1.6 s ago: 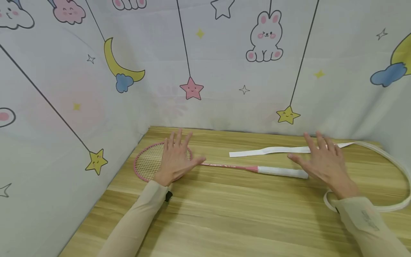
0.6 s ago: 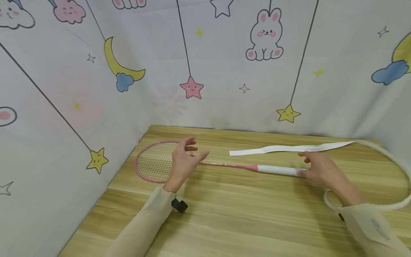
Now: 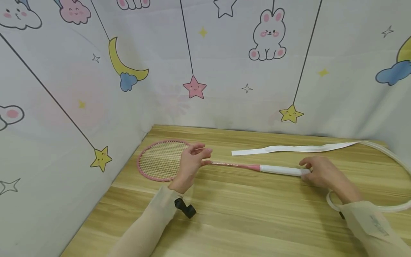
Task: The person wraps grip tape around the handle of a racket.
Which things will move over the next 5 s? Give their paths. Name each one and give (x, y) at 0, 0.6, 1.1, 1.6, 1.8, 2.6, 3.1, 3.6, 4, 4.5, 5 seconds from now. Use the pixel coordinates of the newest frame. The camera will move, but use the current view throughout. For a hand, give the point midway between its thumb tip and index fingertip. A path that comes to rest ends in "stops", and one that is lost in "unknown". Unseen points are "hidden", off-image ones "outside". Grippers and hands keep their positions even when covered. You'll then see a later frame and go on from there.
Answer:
pink badminton racket: (223, 164) (223, 165) (223, 164) (224, 163) (224, 163) (218, 154) (206, 133) (204, 112) (203, 101) (206, 93) (200, 88)
left hand: (206, 147) (222, 157) (250, 168) (259, 166) (260, 166) (258, 161) (249, 150) (242, 143) (237, 138) (232, 137) (222, 136)
right hand: (296, 170) (296, 174) (300, 174) (303, 173) (304, 173) (303, 177) (287, 180) (269, 183) (258, 183) (244, 188) (235, 184)

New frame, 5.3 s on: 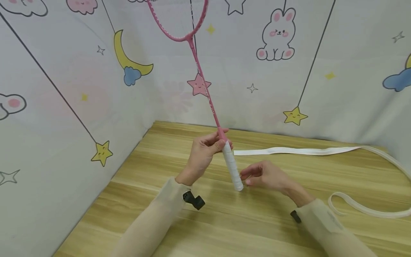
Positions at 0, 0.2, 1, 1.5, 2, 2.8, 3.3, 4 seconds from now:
pink badminton racket: (205, 84) (205, 83) (207, 84) (208, 84) (209, 84) (216, 88) (219, 88) (227, 90)
white grip tape: (378, 151) (378, 151) (378, 151) (376, 150) (376, 150) (375, 152) (370, 153) (365, 157)
left hand: (223, 135) (223, 135) (221, 137) (221, 137) (222, 136) (222, 138) (226, 139) (231, 140)
right hand: (238, 177) (239, 168) (241, 150) (242, 150) (242, 151) (241, 149) (248, 147) (238, 157)

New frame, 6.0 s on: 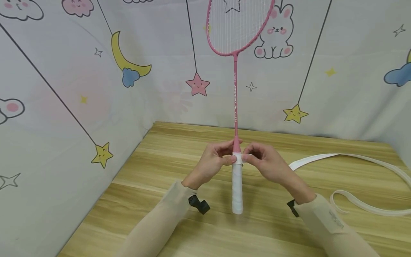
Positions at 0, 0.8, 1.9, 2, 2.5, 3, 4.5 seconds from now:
pink badminton racket: (236, 96) (243, 89) (246, 89) (246, 88) (251, 86) (250, 85) (258, 84)
right hand: (238, 158) (236, 156) (241, 150) (243, 151) (244, 150) (242, 148) (238, 148)

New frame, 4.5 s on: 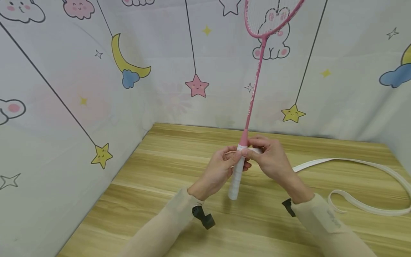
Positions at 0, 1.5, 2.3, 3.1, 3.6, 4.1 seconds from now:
pink badminton racket: (256, 85) (242, 84) (245, 86) (251, 86) (262, 87) (252, 87)

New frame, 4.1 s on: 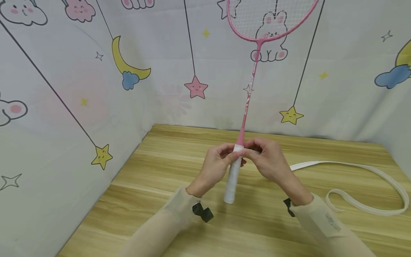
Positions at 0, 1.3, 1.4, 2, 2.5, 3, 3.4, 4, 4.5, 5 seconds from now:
pink badminton racket: (250, 89) (248, 86) (249, 86) (246, 88) (243, 89) (238, 87) (234, 90) (236, 93) (231, 92) (246, 89)
white grip tape: (352, 164) (347, 164) (347, 164) (346, 164) (343, 163) (341, 164) (340, 164) (338, 164) (337, 165) (335, 167)

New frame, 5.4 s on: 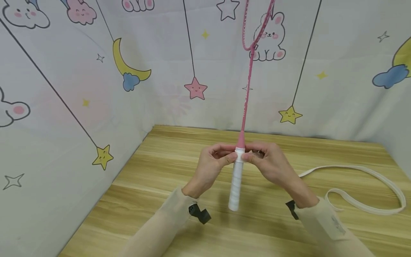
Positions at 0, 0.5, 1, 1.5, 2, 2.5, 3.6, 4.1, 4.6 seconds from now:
pink badminton racket: (247, 93) (236, 95) (227, 92) (232, 90) (228, 93) (225, 93) (220, 92) (224, 90) (225, 85)
white grip tape: (331, 166) (329, 166) (326, 168) (324, 169) (323, 169) (321, 170) (315, 172) (311, 174) (310, 176)

